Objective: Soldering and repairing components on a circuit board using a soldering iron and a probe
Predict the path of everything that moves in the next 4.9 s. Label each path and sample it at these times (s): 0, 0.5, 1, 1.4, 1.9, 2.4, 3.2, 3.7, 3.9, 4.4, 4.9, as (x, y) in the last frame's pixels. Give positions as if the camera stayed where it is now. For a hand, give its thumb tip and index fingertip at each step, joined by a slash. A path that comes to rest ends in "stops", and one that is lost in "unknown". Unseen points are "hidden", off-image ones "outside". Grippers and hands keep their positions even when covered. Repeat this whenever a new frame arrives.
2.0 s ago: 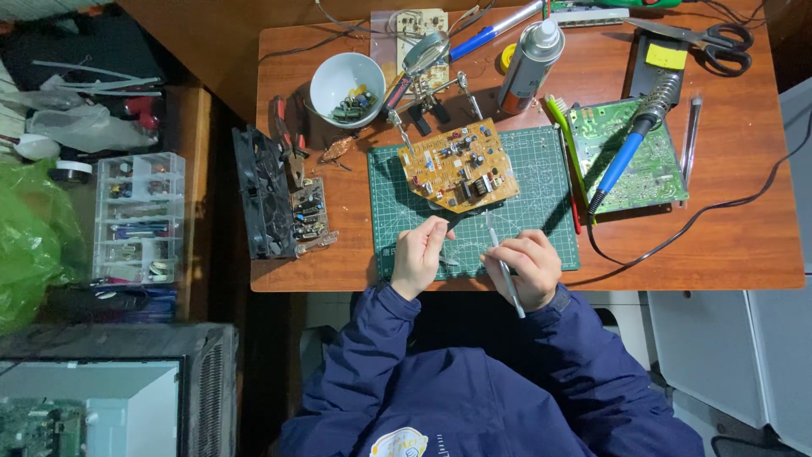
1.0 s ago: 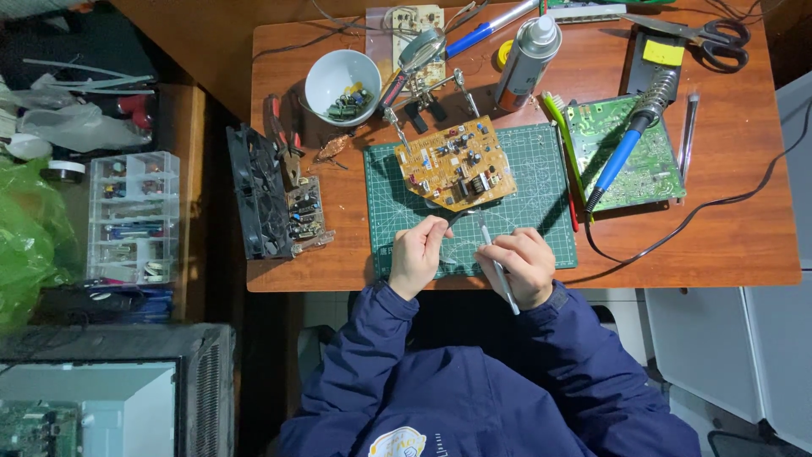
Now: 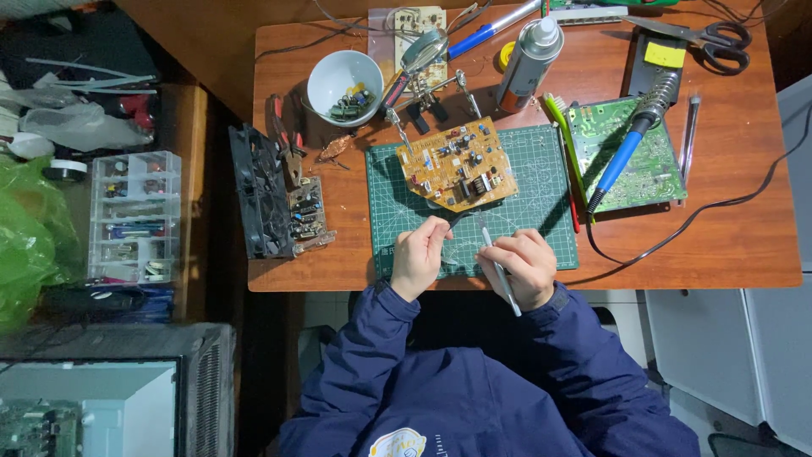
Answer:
silver craft knife: (499, 267) (522, 256) (520, 214) stops
blue soldering iron: (627, 150) (627, 150) (627, 150) (627, 150) (634, 147) (626, 160) (562, 237) (554, 197) (557, 211) (572, 228) (557, 228)
black tweezers: (450, 223) (446, 224) (430, 208) (434, 199) (436, 202) (435, 205) (438, 212) (436, 206) stops
left hand: (443, 224)/(450, 240) (437, 222)/(445, 240) (424, 209)/(430, 222) (428, 206)/(431, 216) (432, 209)/(433, 219) (431, 210)/(433, 221) (433, 215)/(436, 230) (430, 206)/(433, 221) (426, 205)/(428, 218) (428, 205)/(431, 212) (432, 205)/(433, 209)
right hand: (478, 252)/(480, 253) (510, 237)/(503, 239) (542, 221)/(531, 208) (549, 208)/(567, 189) (591, 166)/(652, 140) (601, 174)/(643, 143) (571, 250)/(544, 218) (536, 202)/(544, 166) (521, 201)/(529, 183) (545, 229)/(556, 220) (527, 224)/(533, 218)

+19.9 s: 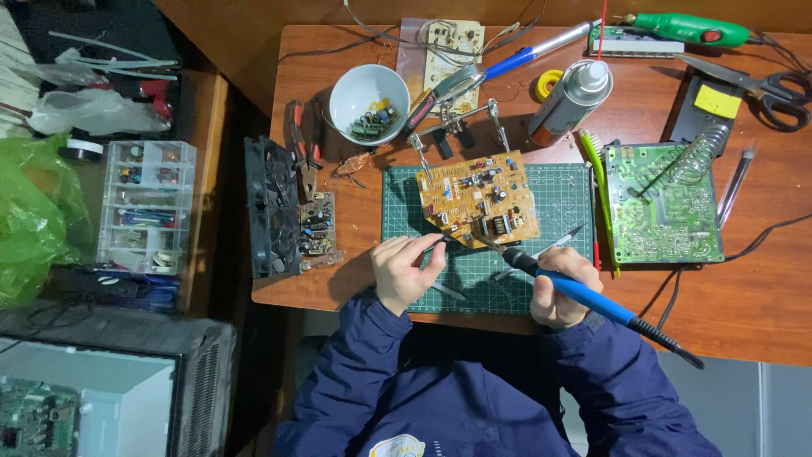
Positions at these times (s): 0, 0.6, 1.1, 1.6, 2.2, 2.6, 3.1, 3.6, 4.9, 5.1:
blue soldering iron: (570, 287) (570, 286) (569, 287) (586, 287) (604, 282) (609, 280) (614, 282) (605, 283) (582, 275) (583, 276)
black tweezers: (436, 242) (436, 243) (436, 242) (430, 242) (427, 244) (422, 231) (433, 230) (434, 235) stops
left hand: (444, 243)/(441, 238) (446, 242)/(443, 237) (446, 242)/(444, 237) (437, 236)/(437, 233) (413, 245)/(421, 258) (413, 236)/(421, 241) (428, 234)/(431, 233) (440, 238)/(434, 236) (449, 240)/(439, 240) (446, 241)/(437, 239)
right hand: (540, 277)/(543, 265) (539, 273)/(541, 262) (539, 270)/(540, 262) (556, 272)/(560, 268) (590, 279)/(576, 266) (596, 277)/(583, 266) (606, 279)/(592, 269) (594, 279)/(580, 272) (561, 266)/(558, 264) (567, 270)/(561, 261)

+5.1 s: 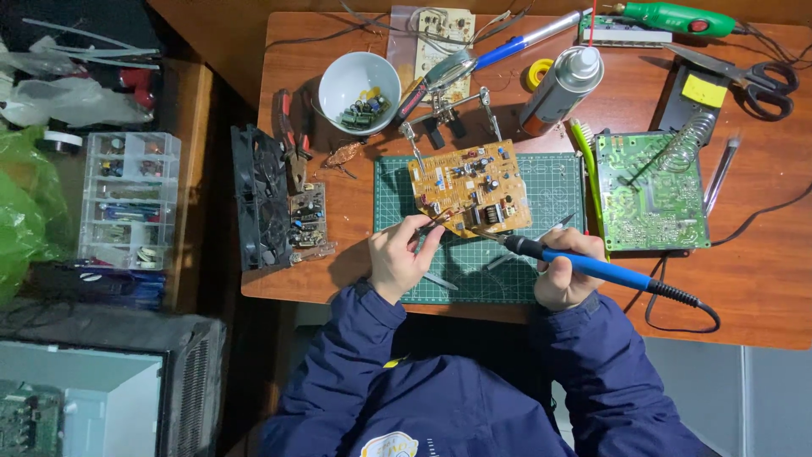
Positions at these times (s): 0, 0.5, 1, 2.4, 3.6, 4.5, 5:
blue soldering iron: (575, 261) (575, 262) (583, 266) (601, 266) (599, 268) (597, 270) (585, 270)
black tweezers: (429, 225) (423, 225) (423, 227) (436, 201) (440, 199) (426, 199) (412, 201)
left hand: (439, 229)/(429, 228) (430, 225)/(429, 223) (431, 224)/(431, 222) (446, 219)/(431, 220) (436, 213)/(433, 219) (439, 200)/(423, 223) (439, 204)/(410, 222)
right hand: (559, 256)/(553, 248) (556, 257)/(550, 250) (568, 260)/(562, 252) (594, 262)/(582, 253) (588, 263)/(579, 254) (585, 264)/(576, 255) (568, 264)/(562, 256)

